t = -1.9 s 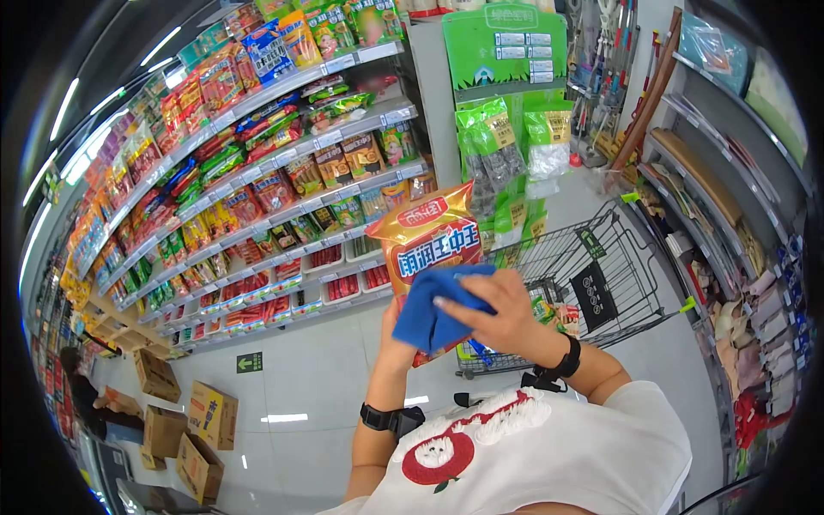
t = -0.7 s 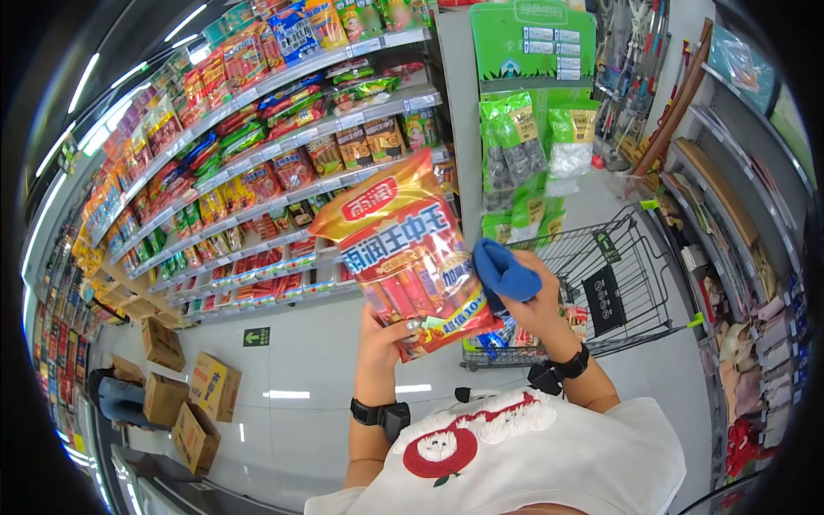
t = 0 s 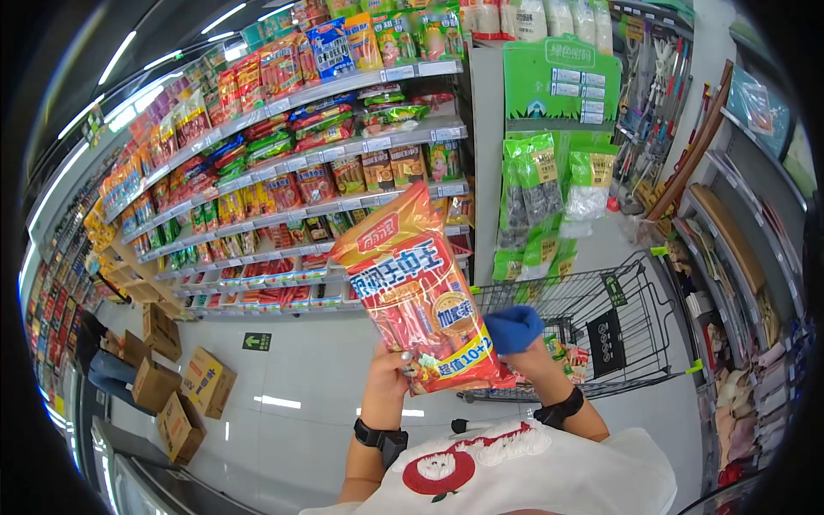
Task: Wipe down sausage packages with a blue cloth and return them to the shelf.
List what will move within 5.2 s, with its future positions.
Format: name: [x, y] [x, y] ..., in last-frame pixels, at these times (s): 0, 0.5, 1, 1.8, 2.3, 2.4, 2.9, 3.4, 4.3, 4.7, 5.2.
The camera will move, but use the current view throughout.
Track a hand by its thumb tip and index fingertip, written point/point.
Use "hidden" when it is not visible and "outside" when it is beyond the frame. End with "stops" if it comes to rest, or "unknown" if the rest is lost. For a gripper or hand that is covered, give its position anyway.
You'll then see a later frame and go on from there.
red and gold sausage package: [418, 294] [464, 309] [452, 310] [464, 335] [437, 325] [442, 327] [452, 333] [434, 335] [435, 350] [442, 356] [422, 336]
blue cloth: [512, 330] [521, 283] [497, 295] [489, 268] [477, 315] [478, 309] [464, 289] [453, 319] [457, 321] [459, 307] [451, 338]
left hand: [410, 352]/[407, 312] [434, 343]/[440, 320] [423, 308]/[431, 302] [431, 316]/[453, 316] [408, 317]/[431, 310] [412, 318]/[437, 311] [430, 321]/[457, 321] [413, 316]/[435, 306] [424, 315]/[447, 305] [431, 318]/[455, 309] [405, 324]/[426, 317]
right hand: [492, 349]/[489, 313] [520, 313]/[498, 295] [470, 339]/[479, 303] [490, 295]/[468, 292] [484, 329]/[467, 316] [481, 325]/[467, 314] [470, 308]/[456, 299] [459, 334]/[450, 309] [460, 329]/[455, 317] [460, 317]/[456, 304] [458, 363]/[450, 331]

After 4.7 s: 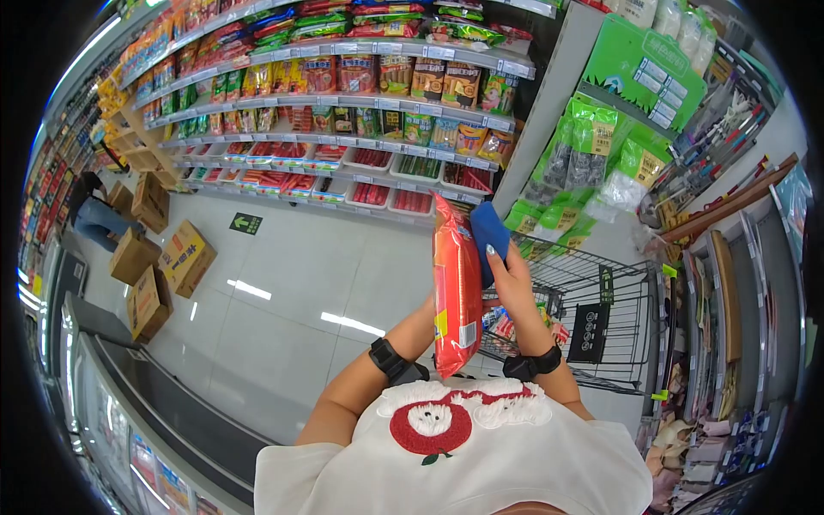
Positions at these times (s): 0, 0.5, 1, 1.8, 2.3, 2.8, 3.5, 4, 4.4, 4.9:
red and gold sausage package: [456, 286] [435, 257] [477, 251] [490, 252] [494, 249] [513, 220] [459, 256] [478, 269] [431, 215] [402, 241]
blue cloth: [491, 239] [473, 269] hidden hidden hidden [551, 250] [513, 246] [519, 235] [469, 306] [433, 213]
left hand: [458, 241]/[484, 239] [421, 238]/[445, 238] [455, 243]/[452, 216] outside outside [491, 267]/[468, 209] [449, 241]/[462, 228] [467, 244]/[465, 225] [417, 239]/[452, 240] [373, 240]/[420, 253]
right hand: [490, 250]/[487, 235] [472, 299]/[473, 262] [491, 291]/[479, 267] [510, 293]/[493, 268] [513, 294]/[494, 265] [509, 286]/[519, 244] [502, 284]/[515, 236] [520, 268]/[525, 229] [487, 331]/[462, 319] [432, 244]/[437, 202]

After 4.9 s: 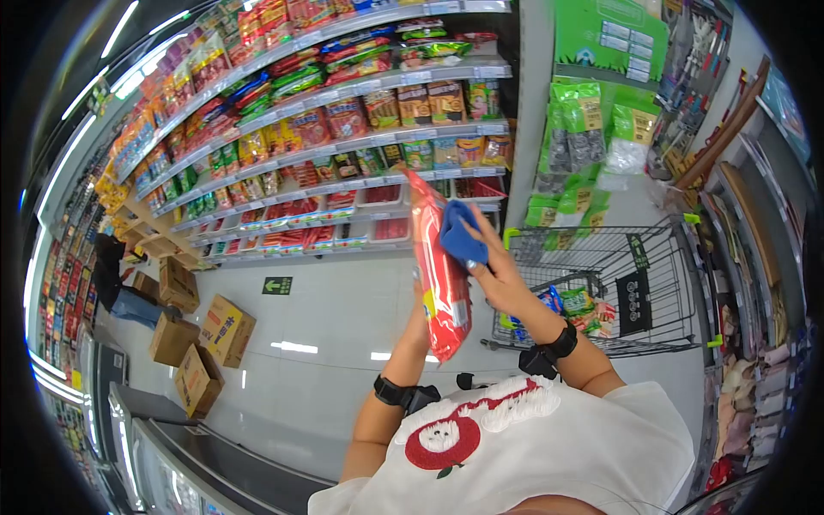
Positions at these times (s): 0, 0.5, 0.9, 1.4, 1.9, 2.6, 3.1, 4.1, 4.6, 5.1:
red and gold sausage package: [438, 267] [371, 281] [384, 233] [413, 145] [412, 97] [457, 41] [472, 29] [474, 22] [476, 27] [467, 22]
blue cloth: [461, 234] [402, 265] [404, 221] [441, 139] [440, 98] [480, 57] [502, 29] stops
left hand: [411, 273]/[458, 273] [349, 289]/[383, 287] [378, 240]/[375, 236] [389, 161]/[385, 147] [388, 110]/[398, 108] [443, 48]/[450, 48] [459, 27]/[463, 32] [463, 22]/[468, 30] [458, 23]/[467, 25] [453, 26]/[465, 28]
right hand: [468, 263]/[461, 224] [405, 273]/[398, 267] [401, 228]/[399, 224] [427, 150]/[429, 148] [427, 104]/[433, 103] [468, 62]/[478, 59] [486, 36]/[499, 32] [485, 19]/[499, 19] [482, 23]/[502, 21] [492, 31]/[506, 27]

